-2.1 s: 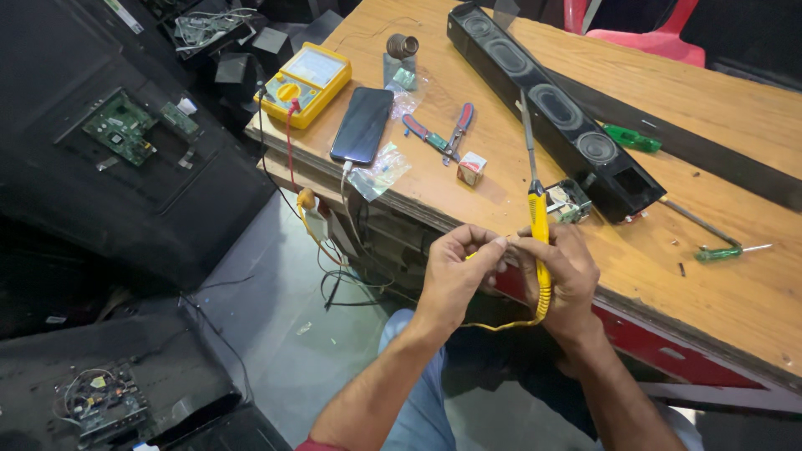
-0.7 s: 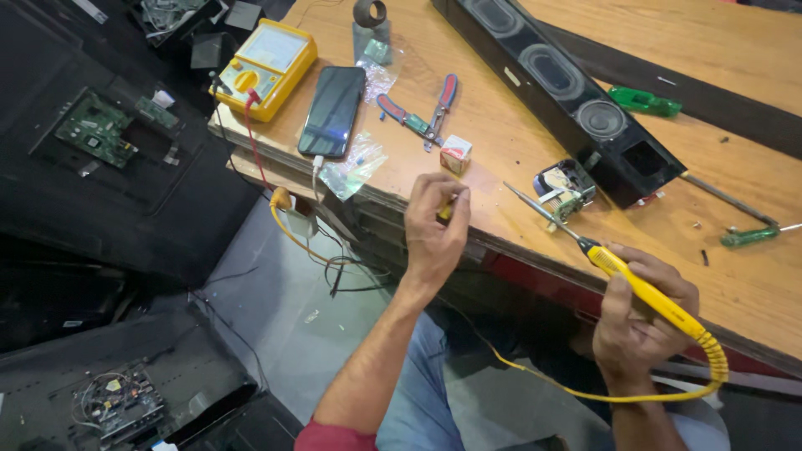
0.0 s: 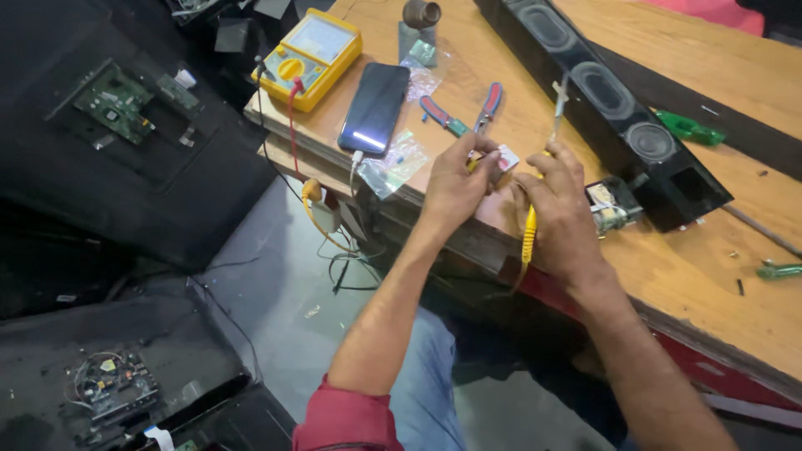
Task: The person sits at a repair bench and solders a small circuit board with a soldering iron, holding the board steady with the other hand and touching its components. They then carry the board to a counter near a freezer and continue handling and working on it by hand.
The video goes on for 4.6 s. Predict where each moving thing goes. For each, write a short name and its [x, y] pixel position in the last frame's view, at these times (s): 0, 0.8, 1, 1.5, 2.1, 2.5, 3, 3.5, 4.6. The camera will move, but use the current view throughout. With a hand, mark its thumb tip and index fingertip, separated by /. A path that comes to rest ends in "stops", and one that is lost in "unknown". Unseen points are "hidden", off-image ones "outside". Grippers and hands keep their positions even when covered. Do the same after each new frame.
yellow soldering iron: [545, 169] [542, 166] [542, 165] [549, 164] [548, 164] [559, 185] [637, 271] [611, 286] [580, 287]
small yellow connector with wire: [474, 164] [486, 164] [486, 164] [486, 163] [487, 164] [482, 165] [480, 205] stops
left hand: [497, 153]/[494, 148] [510, 159]/[500, 151] [510, 159]/[500, 152] [509, 158]/[501, 152] [508, 158]/[499, 151] [505, 156]/[496, 148] [504, 196]/[498, 192] stops
right hand: [514, 193]/[517, 174] [516, 181]/[522, 169] [522, 189]/[525, 172] [522, 183]/[525, 169] [525, 191]/[528, 178] [537, 209]/[539, 188] [644, 297]/[663, 266] [610, 300]/[620, 290] [579, 298]/[593, 286]

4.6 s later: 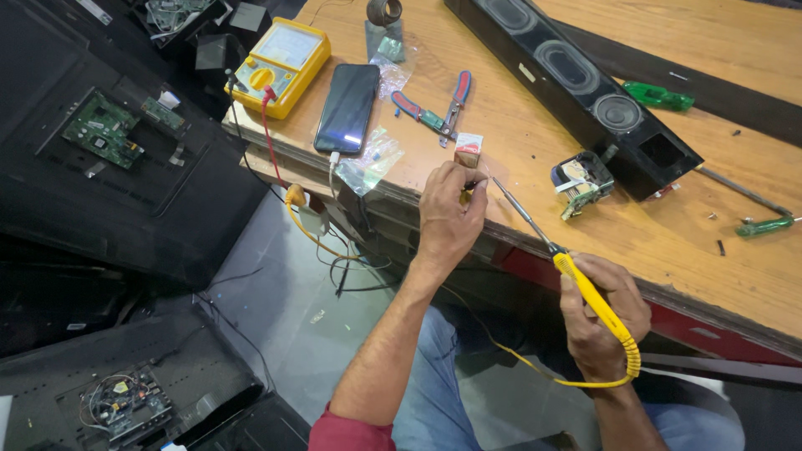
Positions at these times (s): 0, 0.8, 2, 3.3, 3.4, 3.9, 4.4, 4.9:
yellow soldering iron: [566, 264] [556, 268] [550, 270] [550, 269] [549, 269] [547, 269] [572, 266] [561, 271]
right hand: [567, 276]/[578, 262] [555, 280]/[567, 265] [548, 279]/[559, 265] [547, 280]/[562, 265] [547, 280]/[562, 265] [546, 281]/[558, 265] [577, 278]/[584, 262] [585, 272]/[567, 265]

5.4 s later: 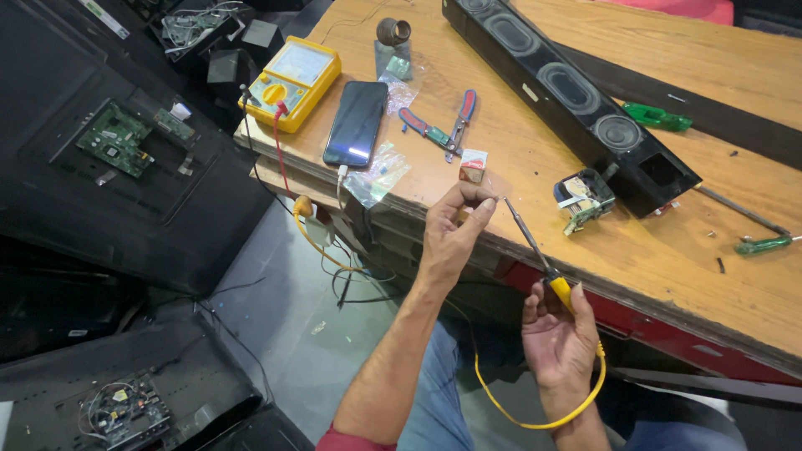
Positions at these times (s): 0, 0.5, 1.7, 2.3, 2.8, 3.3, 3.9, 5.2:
yellow soldering iron: [559, 287] [558, 285] [592, 293] [600, 320] [585, 317] [604, 285] [566, 238] [588, 226]
left hand: [491, 203]/[490, 204] [492, 203]/[492, 205] [494, 206]/[493, 209] [494, 217]/[495, 218] [493, 216]/[493, 217] [506, 252]/[507, 250] [528, 259]/[531, 253] [539, 259]/[538, 257]
right hand: [579, 287]/[565, 280] [579, 286]/[563, 280] [617, 300]/[605, 285] [600, 333]/[612, 317] [585, 333]/[597, 317] [595, 302]/[593, 295] [547, 258]/[548, 251] [558, 250]/[562, 250]

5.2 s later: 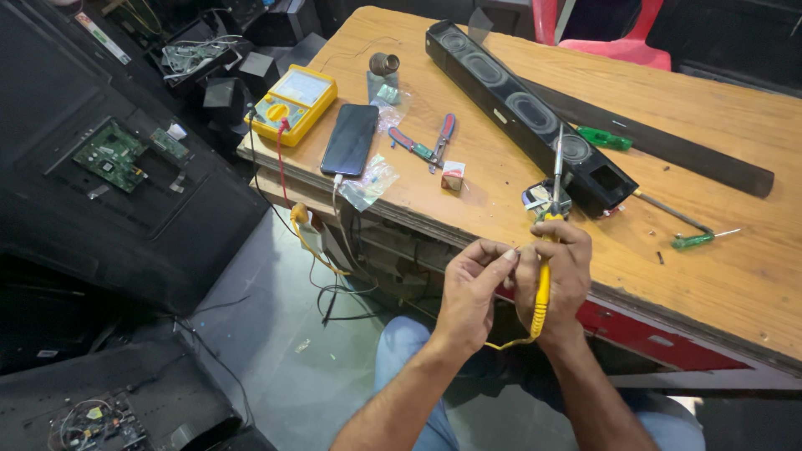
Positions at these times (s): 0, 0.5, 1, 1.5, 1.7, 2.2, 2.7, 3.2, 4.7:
yellow soldering iron: [551, 225] [565, 234] [564, 237] [555, 235] [565, 238] [554, 239] [561, 237] [557, 240] [543, 245]
left hand: [511, 255]/[511, 254] [500, 252]/[499, 253] [505, 258]/[505, 261] [506, 262]/[507, 263] [505, 260]/[502, 265] [509, 262]/[511, 263] [512, 270]/[513, 272] [522, 280]/[521, 278] [510, 283]/[508, 277]
right hand: [527, 247]/[530, 247] [526, 257]/[532, 250] [523, 262]/[526, 254] [531, 260]/[534, 263] [532, 261]/[535, 258] [525, 265]/[531, 264] [538, 269]/[538, 258] [530, 272]/[538, 268] [527, 275]/[528, 271]

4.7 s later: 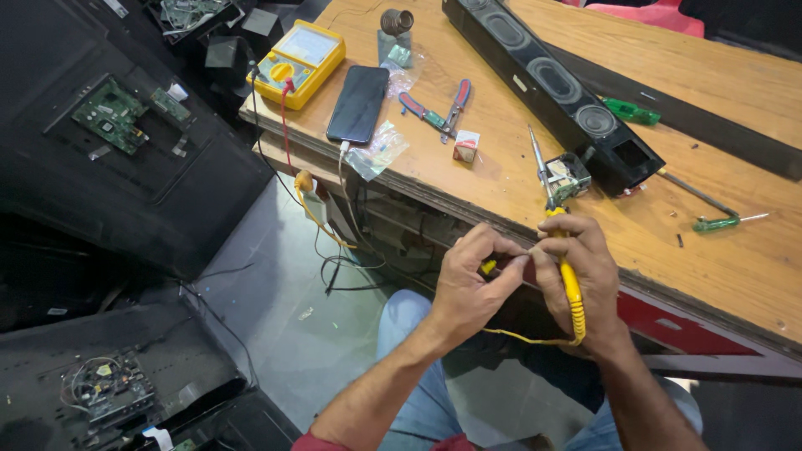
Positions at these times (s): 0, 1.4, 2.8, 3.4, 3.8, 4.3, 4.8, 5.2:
yellow soldering iron: [556, 223] [641, 265] [642, 278] [587, 256] [565, 253] [560, 252] stops
small yellow connector with wire: [489, 266] [464, 195] [470, 213] [464, 189] stops
left hand: [520, 261]/[518, 255] [482, 185]/[475, 184] [498, 203]/[495, 204] [481, 182]/[475, 181] stops
right hand: [537, 253]/[540, 249] [668, 269]/[644, 260] [670, 282]/[647, 271] [607, 262]/[604, 250] [584, 261]/[584, 251] [578, 259]/[576, 249] stops

